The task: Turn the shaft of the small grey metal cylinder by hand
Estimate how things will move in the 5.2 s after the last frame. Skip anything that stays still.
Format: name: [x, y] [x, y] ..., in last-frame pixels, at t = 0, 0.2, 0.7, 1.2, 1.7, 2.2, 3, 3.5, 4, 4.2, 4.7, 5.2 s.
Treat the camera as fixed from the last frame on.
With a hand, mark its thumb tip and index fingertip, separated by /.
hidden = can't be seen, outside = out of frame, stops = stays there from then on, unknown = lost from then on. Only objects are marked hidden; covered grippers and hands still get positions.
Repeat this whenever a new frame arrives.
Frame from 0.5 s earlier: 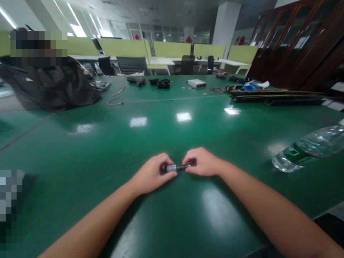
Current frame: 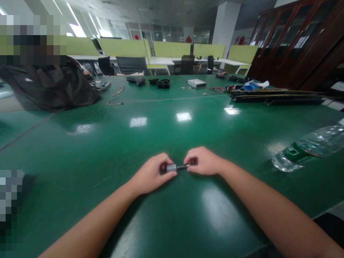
small dark shaft cap: [192, 163] [197, 159] [188, 163] [185, 164] [185, 164] [185, 163] [185, 164] [185, 164] [186, 164] [187, 164] [187, 164] [190, 163]
right hand: [189, 169]/[186, 167] [194, 166]/[190, 164] [184, 171]/[182, 165] [181, 170]/[177, 167] [181, 170]/[178, 168] [181, 170]/[178, 168] [180, 169]/[177, 167] [181, 170]/[177, 167] [183, 170]/[179, 167] [182, 170]/[179, 168] [184, 170]/[181, 168] [185, 169]/[183, 167]

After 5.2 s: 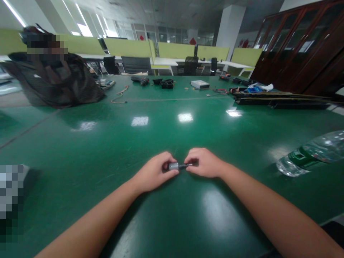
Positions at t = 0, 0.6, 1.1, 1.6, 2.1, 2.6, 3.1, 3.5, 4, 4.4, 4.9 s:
small dark shaft cap: [193, 163] [200, 159] [188, 164] [189, 164] [191, 164] [193, 164] [195, 163] [198, 161] [191, 162] [188, 164] [189, 165]
right hand: [188, 169]/[186, 167] [197, 166]/[194, 163] [183, 170]/[180, 167] [185, 171]/[181, 168] [186, 170]/[182, 168] [188, 170]/[184, 168] [191, 169]/[187, 168] [196, 168]/[192, 166] [186, 169]/[183, 166] [183, 170]/[180, 168] [184, 170]/[180, 168]

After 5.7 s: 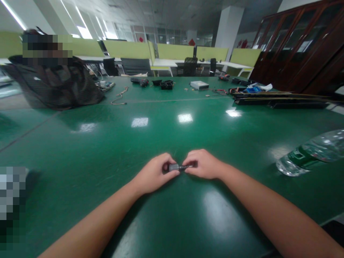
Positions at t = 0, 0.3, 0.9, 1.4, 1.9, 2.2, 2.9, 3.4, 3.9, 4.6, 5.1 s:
small dark shaft cap: [192, 165] [194, 164] [195, 163] [201, 159] [187, 165] [187, 165] [189, 166] [190, 165] [191, 165] [195, 163] [198, 161]
right hand: [187, 171]/[183, 168] [188, 170]/[185, 169] [191, 169]/[188, 168] [198, 165]/[195, 163] [182, 170]/[179, 167] [182, 171]/[178, 169] [185, 171]/[180, 169] [185, 171]/[181, 169] [187, 172]/[183, 169] [190, 170]/[188, 168] [193, 169]/[191, 165]

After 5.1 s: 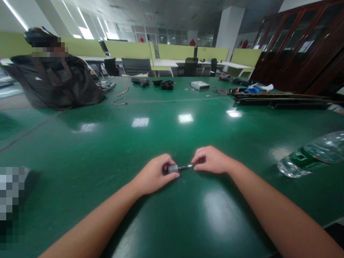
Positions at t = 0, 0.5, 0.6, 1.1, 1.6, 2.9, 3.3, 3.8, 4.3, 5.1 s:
small dark shaft cap: [199, 161] [187, 166] [188, 166] [189, 167] [191, 166] [198, 162] [187, 166] [190, 167] [194, 166] [202, 158]
right hand: [194, 169]/[191, 166] [182, 172]/[180, 169] [183, 173]/[179, 170] [185, 172]/[181, 170] [187, 172]/[183, 170] [191, 169]/[188, 164] [182, 172]/[179, 169] [185, 173]/[181, 170] [189, 172]/[185, 170] [200, 165]/[196, 162]

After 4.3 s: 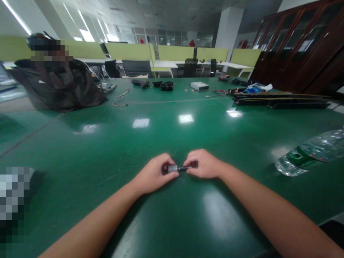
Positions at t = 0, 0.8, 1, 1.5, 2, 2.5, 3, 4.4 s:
small dark shaft cap: [193, 166] [201, 157] [199, 160] [187, 165] [187, 166] [189, 167] [191, 166] [199, 160]
right hand: [188, 171]/[184, 169] [199, 164]/[195, 161] [197, 167]/[193, 164] [182, 171]/[179, 169] [183, 172]/[179, 170] [185, 172]/[180, 170] [186, 171]/[182, 170] [197, 166]/[193, 164]

